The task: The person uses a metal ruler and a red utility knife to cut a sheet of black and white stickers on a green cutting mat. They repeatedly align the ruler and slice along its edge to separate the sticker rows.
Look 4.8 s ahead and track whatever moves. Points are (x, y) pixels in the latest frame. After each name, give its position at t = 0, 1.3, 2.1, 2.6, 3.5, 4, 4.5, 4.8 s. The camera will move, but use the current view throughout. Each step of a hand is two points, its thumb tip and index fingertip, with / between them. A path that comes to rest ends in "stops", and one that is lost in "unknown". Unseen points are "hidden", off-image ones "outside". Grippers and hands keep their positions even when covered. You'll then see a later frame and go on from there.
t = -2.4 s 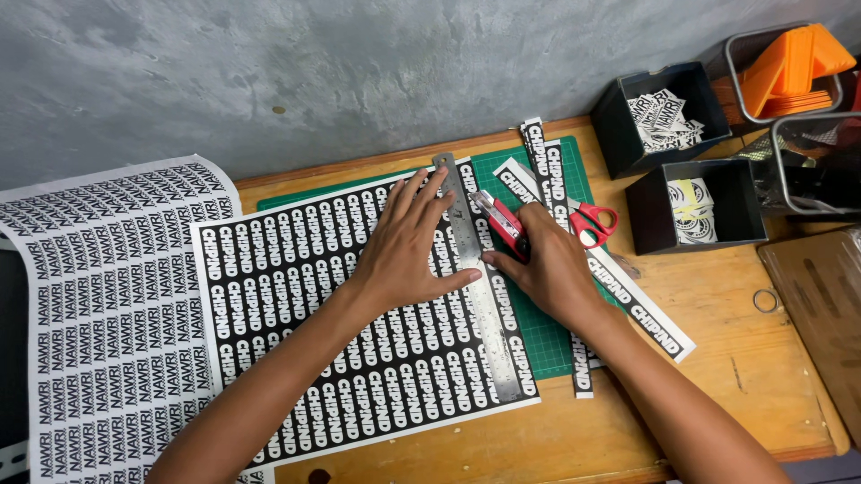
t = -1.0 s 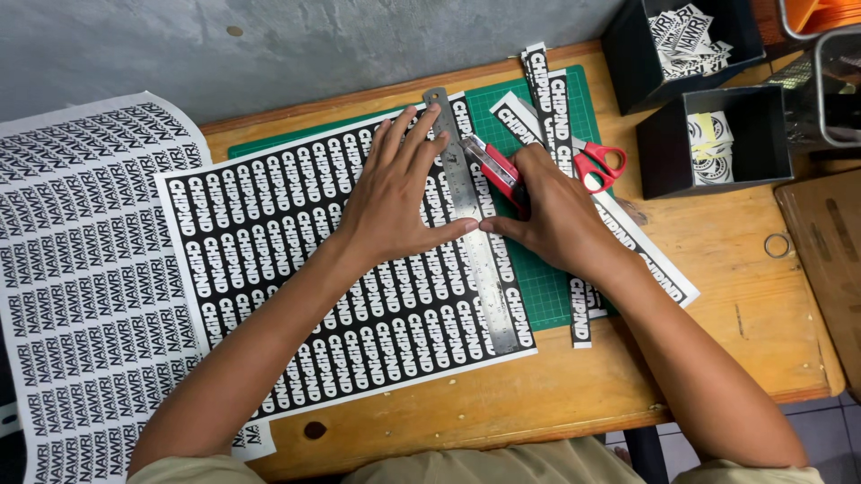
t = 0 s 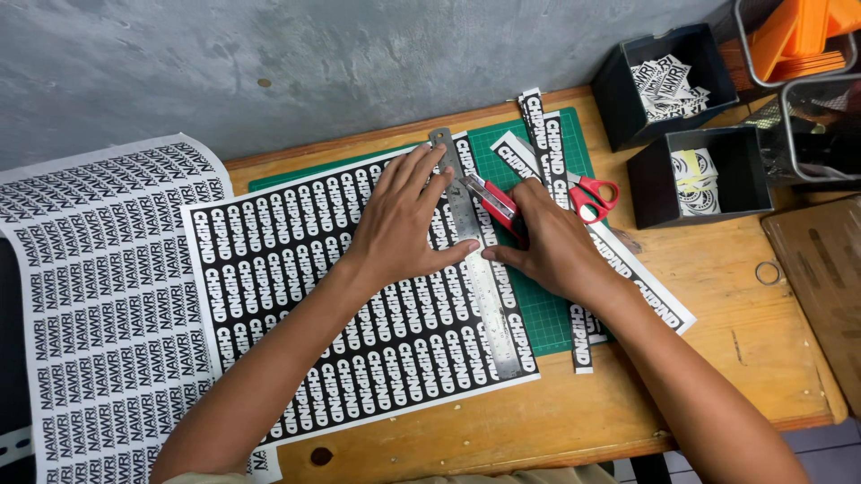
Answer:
red utility knife: (499, 206) (502, 192) (514, 182) (483, 161) (477, 154) (476, 153) (479, 169) (482, 189)
right hand: (492, 256)/(509, 212) (494, 248)/(514, 201) (511, 213)/(518, 181) (485, 182)/(477, 138) (483, 173)/(472, 141) (486, 171)/(475, 144) (494, 188)/(480, 165) (494, 209)/(482, 183)

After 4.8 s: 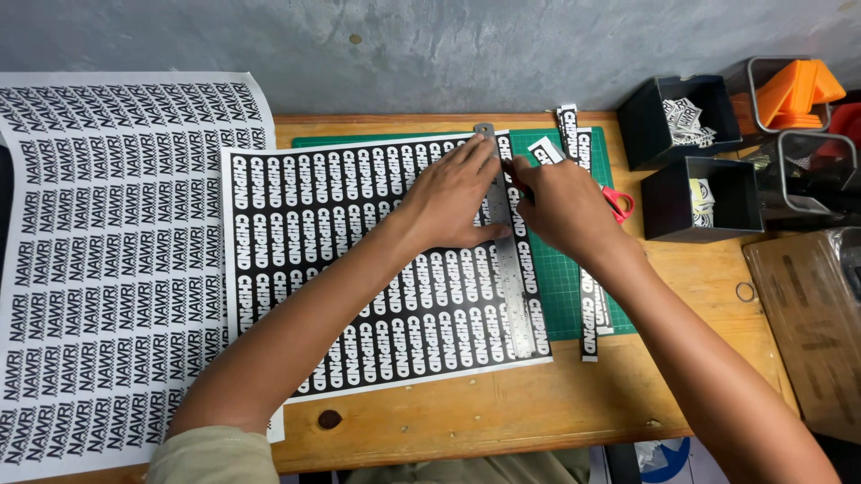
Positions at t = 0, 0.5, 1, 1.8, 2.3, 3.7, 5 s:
red utility knife: (518, 181) (526, 209) (521, 206) (530, 263) (535, 284) (545, 339) (554, 371)
left hand: (514, 239)/(495, 164) (516, 238)/(496, 162) (507, 255)/(497, 207) (501, 278)/(500, 202) (502, 267)/(499, 246) (510, 300)/(518, 303) (524, 317)/(519, 310)
right hand: (527, 201)/(518, 177) (536, 229)/(524, 196) (531, 226)/(522, 198) (547, 283)/(532, 243) (549, 305)/(535, 258) (559, 361)/(545, 300) (567, 410)/(551, 343)

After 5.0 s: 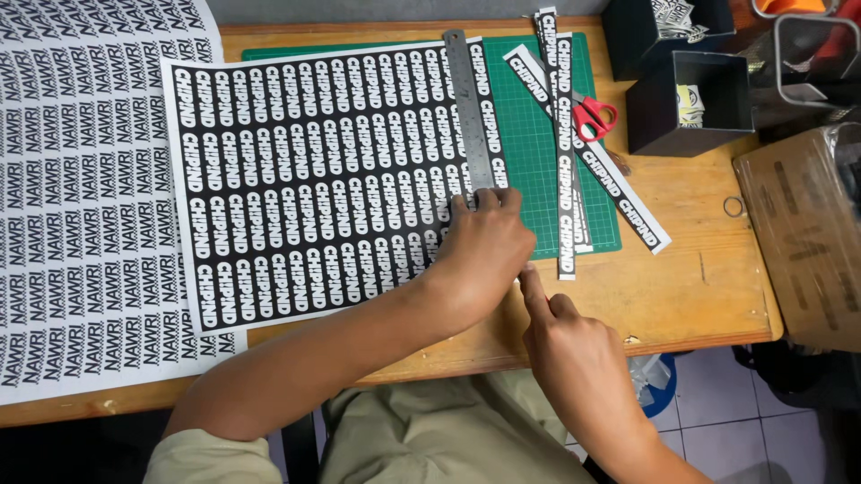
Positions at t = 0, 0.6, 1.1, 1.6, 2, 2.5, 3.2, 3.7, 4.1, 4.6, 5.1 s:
red utility knife: (533, 293) (567, 261) (551, 248) (537, 235) (535, 234) (534, 237) (532, 250) (529, 251) (528, 252) (529, 249) (532, 245)
black CHIPIND sticker sheet: (342, 181) (342, 181) (349, 178) (349, 178) (349, 178) (352, 177) (354, 183) (350, 186) (360, 185) (339, 166) (343, 161)
left hand: (503, 242)/(499, 236) (504, 238)/(493, 147) (504, 219)/(494, 129) (494, 316)/(521, 186) (476, 300)/(502, 198) (476, 297)/(506, 184) (429, 113)/(383, 26) (398, 98)/(319, 22) (365, 84)/(270, 22) (277, 26)/(281, 32) (482, 209)/(470, 116)
right hand: (547, 331)/(530, 265) (559, 282)/(566, 230) (541, 266)/(549, 217) (532, 278)/(542, 202) (517, 289)/(539, 201) (512, 285)/(539, 204) (513, 286)/(537, 206) (511, 286)/(534, 209) (512, 289)/(534, 207) (514, 280)/(539, 206) (519, 269)/(544, 202)

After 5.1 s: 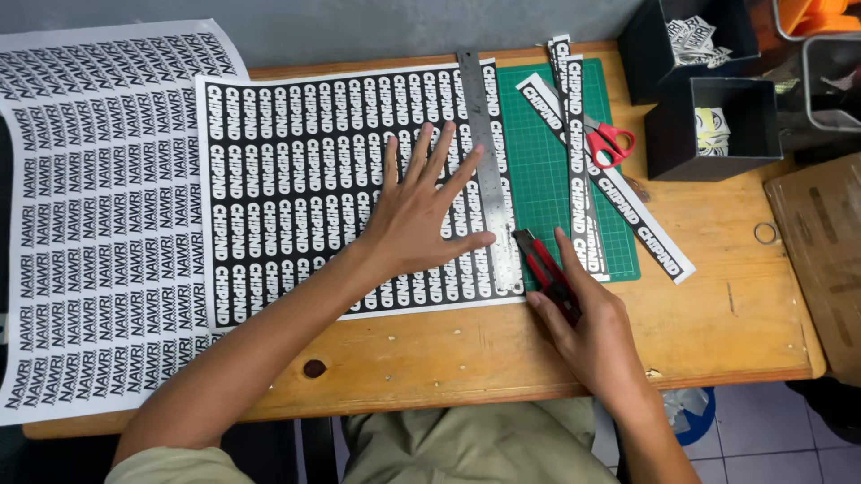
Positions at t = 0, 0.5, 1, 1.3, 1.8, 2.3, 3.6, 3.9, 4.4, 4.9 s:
left hand: (494, 238)/(483, 146) (514, 265)/(505, 184) (506, 288)/(500, 193) (511, 285)/(502, 190) (511, 282)/(503, 189) (510, 284)/(503, 191) (509, 286)/(499, 192) (510, 286)/(501, 210) stops

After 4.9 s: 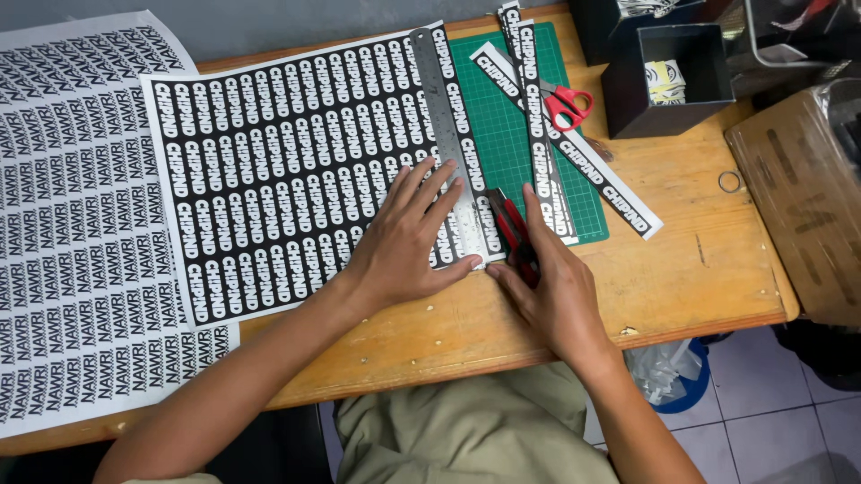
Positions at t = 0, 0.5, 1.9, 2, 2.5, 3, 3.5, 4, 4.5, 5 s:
red utility knife: (513, 234) (513, 231) (519, 270) (514, 270) (508, 268) (504, 264) (503, 264) (508, 287) (566, 225) (493, 71)
left hand: (478, 259)/(463, 183) (479, 258)/(463, 183) (479, 257)/(465, 182) (479, 257)/(465, 181) (478, 256)/(466, 184) (479, 255)/(465, 185) (479, 256)/(465, 185) (479, 259)/(465, 184) (477, 260)/(459, 186) (446, 160)/(430, 90)
right hand: (491, 267)/(527, 188) (489, 264)/(531, 178) (520, 294)/(519, 237) (519, 299)/(517, 241) (517, 295)/(509, 245) (518, 294)/(505, 243) (516, 297)/(504, 242) (526, 327)/(509, 264) (559, 256)/(560, 200) (479, 99)/(495, 74)

